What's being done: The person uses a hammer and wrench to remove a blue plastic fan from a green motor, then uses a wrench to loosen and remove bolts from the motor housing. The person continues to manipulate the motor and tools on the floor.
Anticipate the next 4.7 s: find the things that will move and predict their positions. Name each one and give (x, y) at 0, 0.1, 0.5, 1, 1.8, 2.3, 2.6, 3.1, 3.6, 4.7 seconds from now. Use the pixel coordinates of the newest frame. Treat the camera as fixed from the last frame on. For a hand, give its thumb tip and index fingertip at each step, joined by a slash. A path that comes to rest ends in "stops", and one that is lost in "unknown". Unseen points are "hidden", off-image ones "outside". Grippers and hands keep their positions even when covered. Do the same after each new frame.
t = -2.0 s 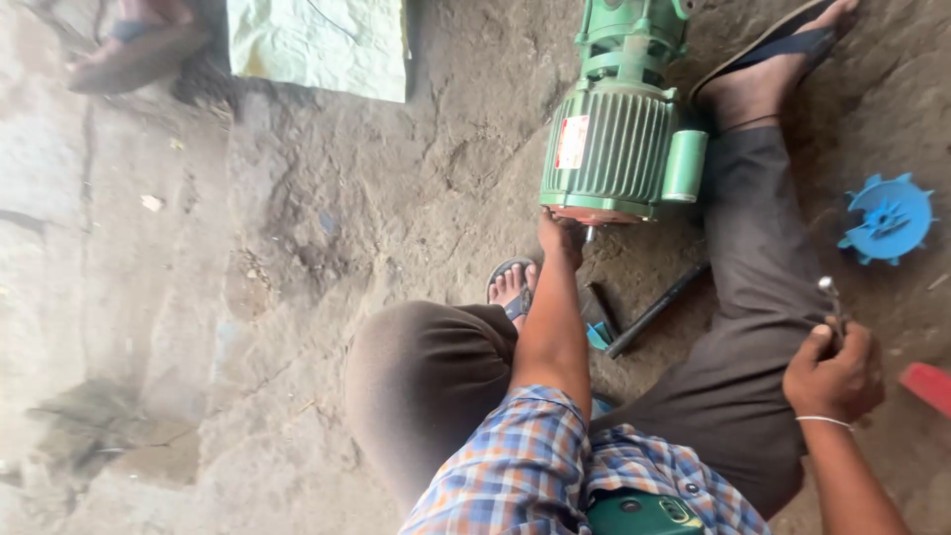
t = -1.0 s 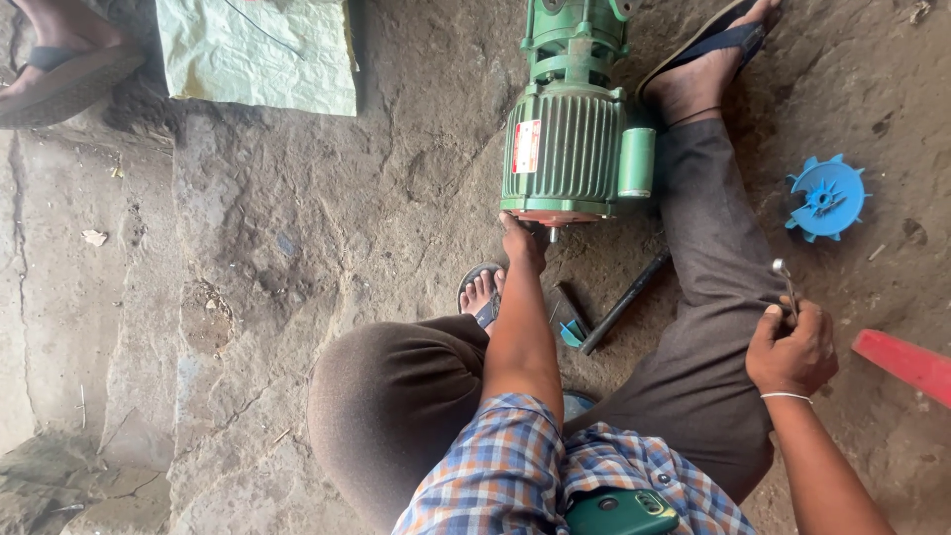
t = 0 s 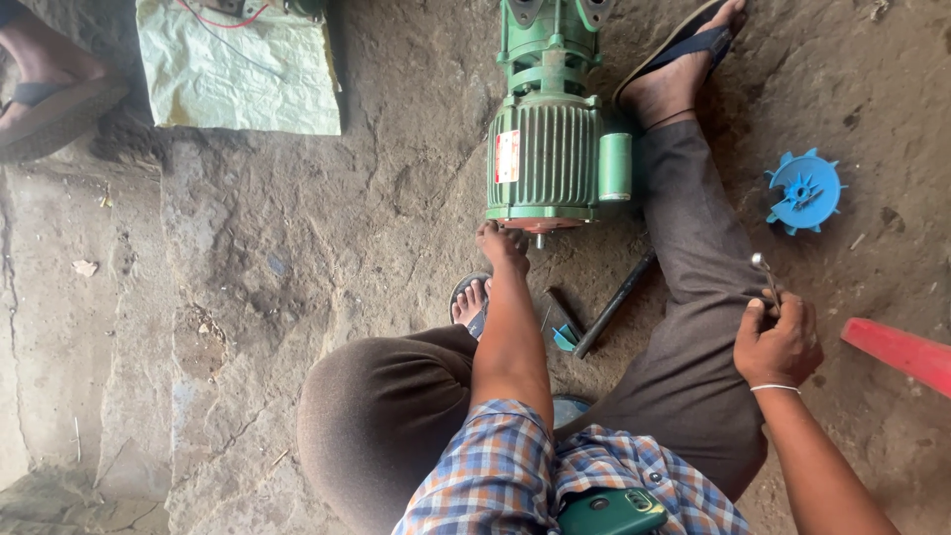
silver ring wrench: (773, 294) (772, 293) (768, 291) (677, 271) (677, 269) (824, 276) (840, 245) (829, 288) (611, 295) (579, 285)
steel bolt: (499, 229) (498, 229) (500, 236) (561, 264) (646, 250) (802, 258) hidden hidden hidden hidden
left hand: (489, 216)/(487, 215) (494, 217)/(489, 215) (498, 227)/(493, 221) (568, 256)/(569, 259) (493, 199)/(489, 199) (483, 204)/(480, 201) (481, 212)/(500, 209) (481, 197)/(498, 191) (485, 202)/(509, 207) (483, 208)/(507, 209)
right hand: (754, 302)/(770, 299) (754, 303)/(772, 301) (751, 301)/(767, 299) (659, 276)/(641, 268) (654, 255)/(644, 261) (802, 241)/(802, 249) (846, 205)/(828, 210) (860, 274)/(823, 267) (594, 279)/(584, 274) (553, 215)/(543, 223)

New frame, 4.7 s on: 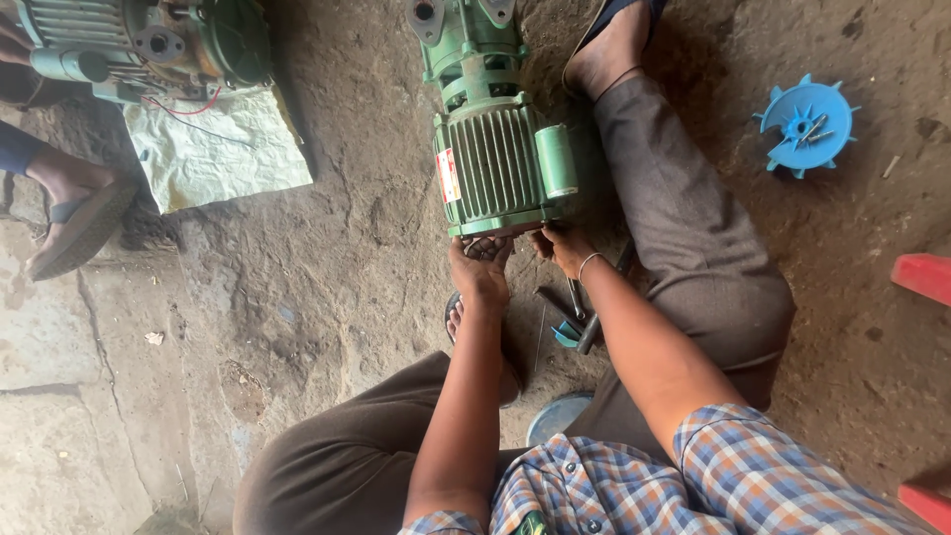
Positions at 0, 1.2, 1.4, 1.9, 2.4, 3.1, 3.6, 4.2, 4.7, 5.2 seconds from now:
steel bolt: hidden hidden hidden hidden (462, 238) (466, 242) (443, 280) (312, 231) (272, 247) (350, 239)
left hand: (446, 227)/(472, 222) (440, 232)/(470, 233) (445, 229)/(471, 221) (441, 236)/(469, 218) (442, 229)/(469, 225) (455, 238)/(469, 245) (426, 277)/(448, 275) (276, 247)/(331, 255) (237, 257)/(278, 270) (330, 239)/(349, 253)
right hand: (528, 214)/(520, 224) (530, 221)/(529, 225) (529, 221)/(529, 225) (526, 219)/(523, 226) (526, 220)/(525, 227) (528, 219)/(522, 230) (527, 222)/(522, 232) (525, 221)/(521, 231) (525, 223)/(530, 231) (525, 240)/(528, 246)

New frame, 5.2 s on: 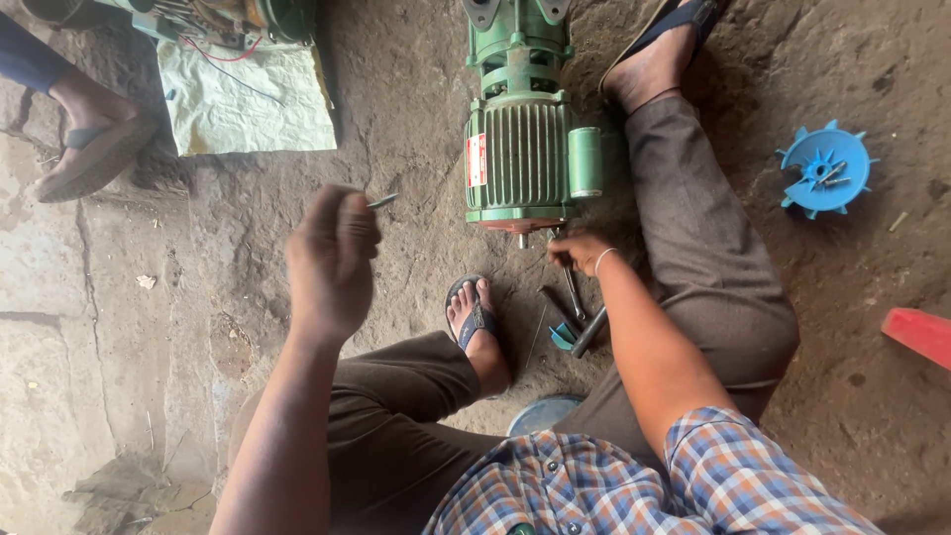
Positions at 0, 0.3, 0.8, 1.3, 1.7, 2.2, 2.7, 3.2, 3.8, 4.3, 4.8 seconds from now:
steel bolt: (380, 202) (483, 252) (683, 231) (823, 217) hidden hidden hidden hidden hidden hidden hidden
steel bolt: (553, 238) (549, 275) (682, 251) (821, 225) hidden hidden hidden hidden hidden hidden hidden
left hand: (363, 197)/(376, 216) (493, 253)/(479, 243) (510, 276)/(510, 236) (427, 271)/(421, 242) (453, 258)/(449, 233) (467, 253)/(462, 228) (459, 253)/(454, 226) (465, 253)/(461, 227) stops
right hand: (537, 239)/(538, 246) (545, 288)/(530, 285) (748, 221)/(745, 221) (896, 177)/(830, 177) (933, 177)/(895, 171) (563, 210)/(544, 219) (551, 212)/(553, 211) (562, 205)/(542, 212) (554, 209)/(562, 208) (560, 203)/(544, 211) (560, 206)/(552, 214)

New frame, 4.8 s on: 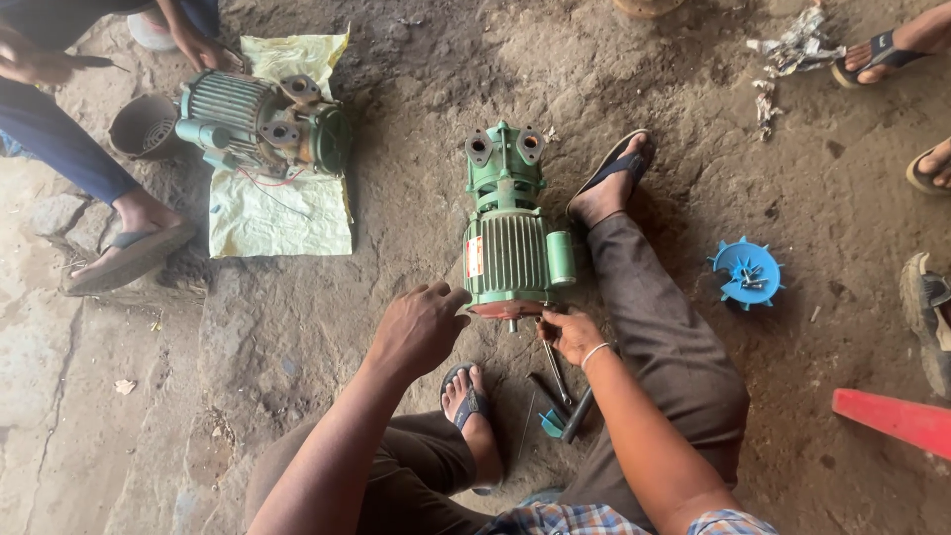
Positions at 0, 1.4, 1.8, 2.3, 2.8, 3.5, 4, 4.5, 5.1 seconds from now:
steel bolt: (544, 308) hidden hidden hidden (547, 311) (750, 309) hidden hidden hidden
left hand: (468, 319)/(464, 300) (490, 288)/(495, 267) (492, 264)/(495, 253) (477, 282)/(480, 275) (463, 314)/(457, 297) (449, 342)/(448, 320) (466, 320)/(464, 298) (499, 272)/(466, 260) (506, 275)/(473, 254)
right hand: (542, 299)/(535, 306) (549, 289)/(534, 282) (541, 294)/(527, 294) (551, 286)/(534, 291) (546, 307)/(540, 305) (741, 299)/(742, 300) (777, 265)/(774, 271) (547, 195)/(544, 200) (544, 212)/(535, 216)

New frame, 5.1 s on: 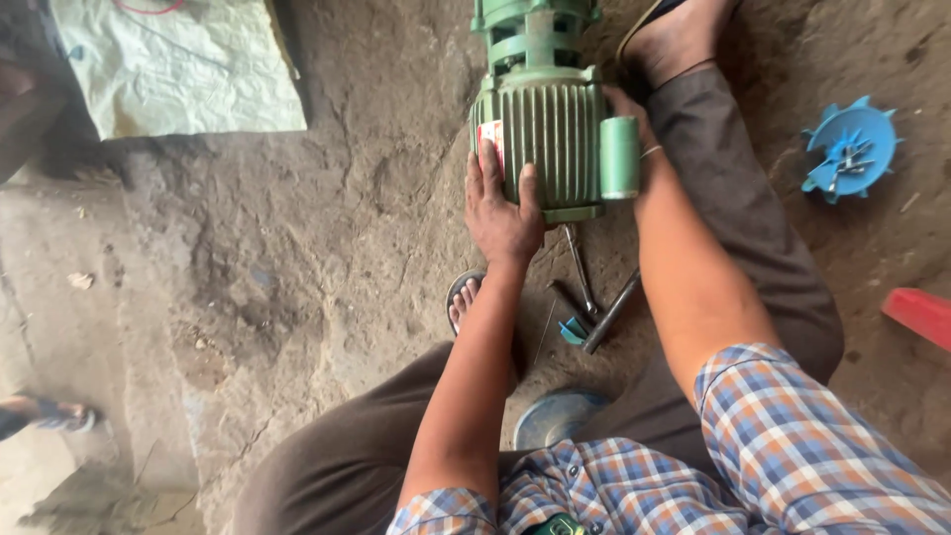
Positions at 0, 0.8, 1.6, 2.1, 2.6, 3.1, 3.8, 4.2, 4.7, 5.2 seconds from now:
green motor pump with red label: (538, 89) (537, 113) (533, 158) stops
silver ring wrench: (580, 267) (580, 267) (580, 267) (580, 267) (580, 267) (580, 267) (580, 267) (569, 250) (567, 275) (549, 271)
black-handled hammer: (614, 309) (614, 309) (614, 309) (624, 308) (636, 353) (504, 401) (261, 195) (261, 195) (261, 195) hidden
dark metal chisel: (572, 305) (572, 305) (572, 305) (560, 304) (535, 326) (431, 303) (212, 166) (212, 166) (212, 166) hidden
left hand: (530, 169)/(483, 137) (499, 155)/(453, 131) (442, 122)/(440, 100) (566, 307)/(574, 292) (547, 311)/(538, 298) (471, 267)/(470, 276) (274, 199)/(273, 203) (336, 150)/(337, 121) (506, 206)/(533, 193) (510, 209)/(537, 200)
right hand: (589, 62)/(571, 65) (606, 30)/outside (639, 201)/(671, 189) (622, 241)/(662, 243) (591, 294)/(591, 302) (455, 344)/(446, 323) (629, 267)/(624, 257) (556, 264)/(576, 245) (560, 273)/(557, 274) (549, 253)/(536, 269)

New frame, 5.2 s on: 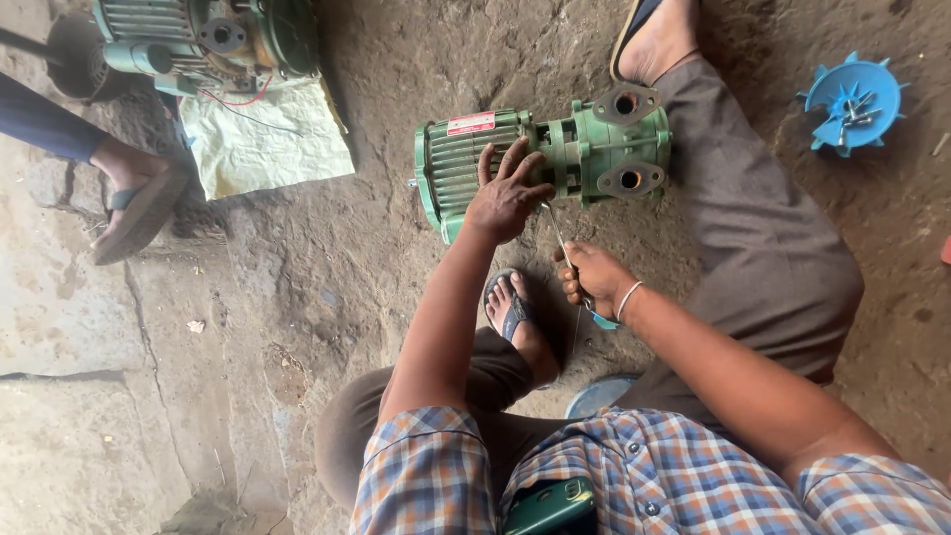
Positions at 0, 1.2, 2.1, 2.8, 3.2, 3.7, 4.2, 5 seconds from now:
silver ring wrench: (566, 256) (561, 248) (571, 240) (564, 248) (568, 246) (564, 247) (570, 233) (602, 104)
left hand: (527, 209)/(551, 197) (532, 204)/(553, 194) (538, 202)/(555, 198) (534, 201)/(560, 190) (533, 206)/(556, 188) (540, 203)/(556, 189) (535, 204)/(554, 187) (552, 134)/(548, 128)
right hand: (568, 243)/(558, 259) (561, 251)/(563, 255) (565, 246)/(561, 246) (562, 261)/(568, 240) (567, 257)/(569, 248) (563, 261)/(565, 239) (556, 231)/(559, 212) (583, 103)/(580, 103)

